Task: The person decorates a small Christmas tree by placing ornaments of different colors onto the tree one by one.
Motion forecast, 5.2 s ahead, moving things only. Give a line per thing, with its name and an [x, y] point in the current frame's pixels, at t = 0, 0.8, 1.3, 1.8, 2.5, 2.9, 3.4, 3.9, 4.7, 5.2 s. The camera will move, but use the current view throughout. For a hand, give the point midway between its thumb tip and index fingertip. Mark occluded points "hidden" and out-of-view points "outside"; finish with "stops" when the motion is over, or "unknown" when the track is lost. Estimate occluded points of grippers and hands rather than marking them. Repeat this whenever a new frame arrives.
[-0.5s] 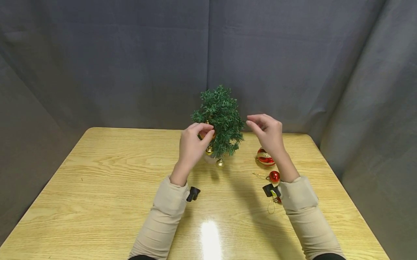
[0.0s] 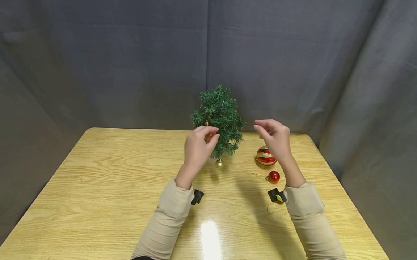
small dark red ball ornament: [280, 200] [280, 200] [280, 200] [280, 200] [280, 200] [280, 200] [281, 199] [281, 200] [277, 194] [268, 182]
left hand: [219, 133] [225, 140] [228, 140] [228, 138] stops
right hand: [253, 125] [261, 135] [264, 139] [267, 150] [272, 174] [276, 185] [274, 194] [273, 197] [270, 190] [263, 179]

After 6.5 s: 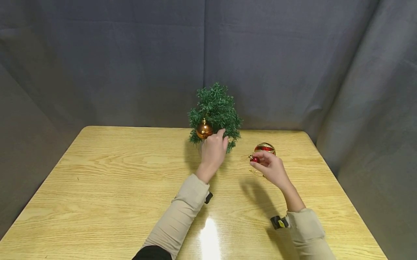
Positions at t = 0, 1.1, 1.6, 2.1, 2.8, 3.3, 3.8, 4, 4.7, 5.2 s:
small dark red ball ornament: [255, 160] [245, 150] [243, 146] [242, 144] [239, 145] [240, 151] [240, 153] [241, 154] [235, 149] [231, 149]
left hand: [227, 132] [227, 133] [226, 134] [227, 136] [234, 138] [231, 139] [235, 139] [236, 141] [232, 139] [228, 137]
right hand: [250, 158] [242, 145] [241, 140] [241, 137] [239, 139] [239, 142] [238, 145] [238, 146] [233, 142] [233, 134]

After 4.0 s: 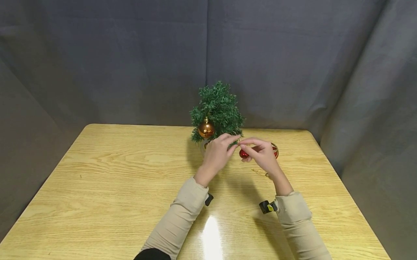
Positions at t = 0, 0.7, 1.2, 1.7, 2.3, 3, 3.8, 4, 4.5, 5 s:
small dark red ball ornament: [244, 153] [238, 149] [233, 148] [232, 145] [231, 145] [229, 151] stops
left hand: [239, 140] [235, 138] [231, 137] [229, 132] [227, 132] [226, 136] [228, 128] [227, 126] [225, 120] [225, 119]
right hand: [241, 145] [235, 142] [236, 134] [235, 129] [231, 129] [232, 133] [234, 136] [235, 136] [238, 139] [248, 145]

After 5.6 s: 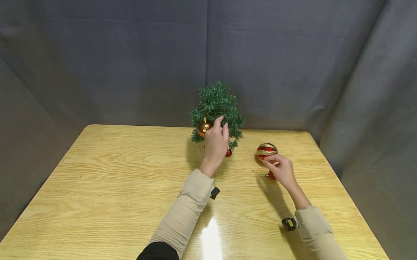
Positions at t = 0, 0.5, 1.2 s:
right hand: [261, 159] [266, 165] [271, 168]

